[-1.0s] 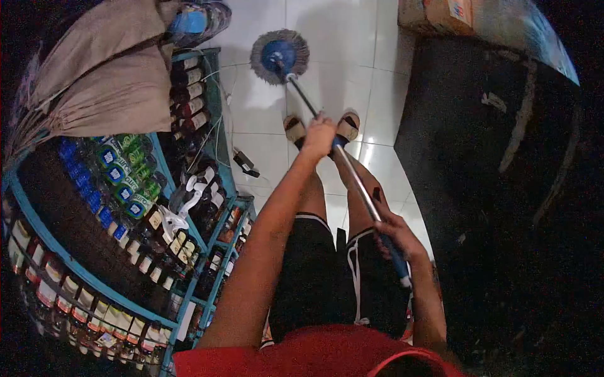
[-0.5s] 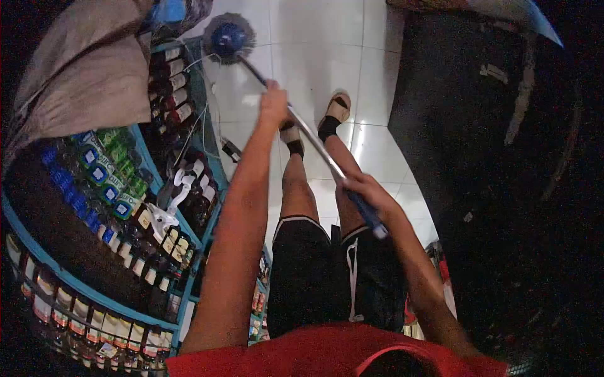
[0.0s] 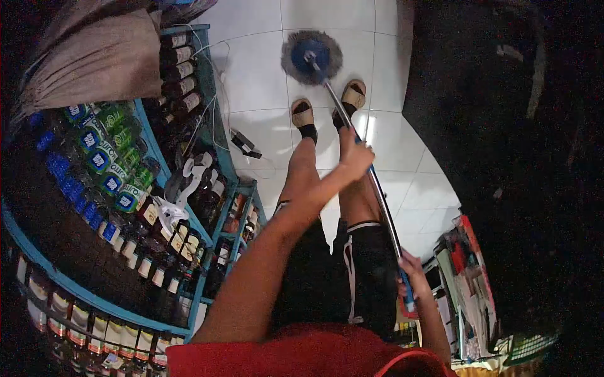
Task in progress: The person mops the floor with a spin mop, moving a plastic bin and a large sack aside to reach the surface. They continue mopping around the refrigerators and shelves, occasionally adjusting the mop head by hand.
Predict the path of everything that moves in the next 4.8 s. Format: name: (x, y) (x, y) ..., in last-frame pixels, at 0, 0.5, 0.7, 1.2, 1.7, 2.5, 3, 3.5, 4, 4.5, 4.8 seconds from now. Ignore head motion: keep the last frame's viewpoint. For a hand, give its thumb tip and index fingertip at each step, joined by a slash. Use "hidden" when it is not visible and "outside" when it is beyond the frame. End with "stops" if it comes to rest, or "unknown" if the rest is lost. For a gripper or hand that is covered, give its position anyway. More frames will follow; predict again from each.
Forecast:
blue spin mop with metal handle: (352, 130) (290, 50) (308, 112) (294, 125) (308, 108) outside (369, 135) (402, 46) (391, 71) (374, 187) (415, 118)
left hand: (364, 158)/(364, 160) (291, 58)/(296, 49) (315, 128)/(314, 116) (301, 140)/(302, 128) (315, 129)/(318, 116) (328, 6)/outside (361, 205)/(360, 200) (395, 92)/(400, 85) (377, 132)/(375, 131) (367, 236)/(368, 234) (389, 122)/(399, 112)
right hand: (400, 262)/(398, 251) (319, 149)/(314, 154) (346, 226)/(340, 228) (323, 235)/(316, 227) (354, 219)/(346, 214) (361, 46)/(351, 44) (374, 268)/(366, 271) (391, 172)/(395, 155) (393, 188)/(386, 185) (374, 284)/(367, 277) (404, 197)/(395, 195)

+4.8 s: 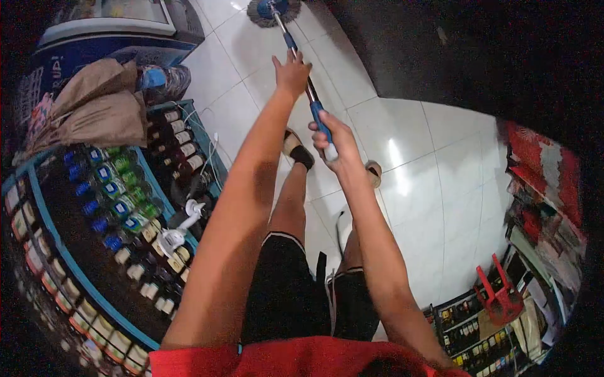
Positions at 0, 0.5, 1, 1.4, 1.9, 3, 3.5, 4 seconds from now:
blue spin mop with metal handle: (293, 49) (415, 213) (362, 93) (390, 177) (392, 176) (370, 116) (390, 158) (338, 112)
left hand: (302, 78)/(308, 65) (418, 263)/(420, 259) (362, 112)/(365, 103) (397, 228)/(397, 224) (402, 223)/(399, 221) (371, 147)/(376, 138) (397, 198)/(397, 192) (380, 174)/(375, 152)
right hand: (330, 117)/(323, 124) (444, 304)/(437, 302) (391, 166)/(383, 170) (423, 277)/(414, 274) (429, 272)/(417, 267) (408, 205)/(398, 197) (435, 256)/(425, 253) (359, 200)/(341, 204)

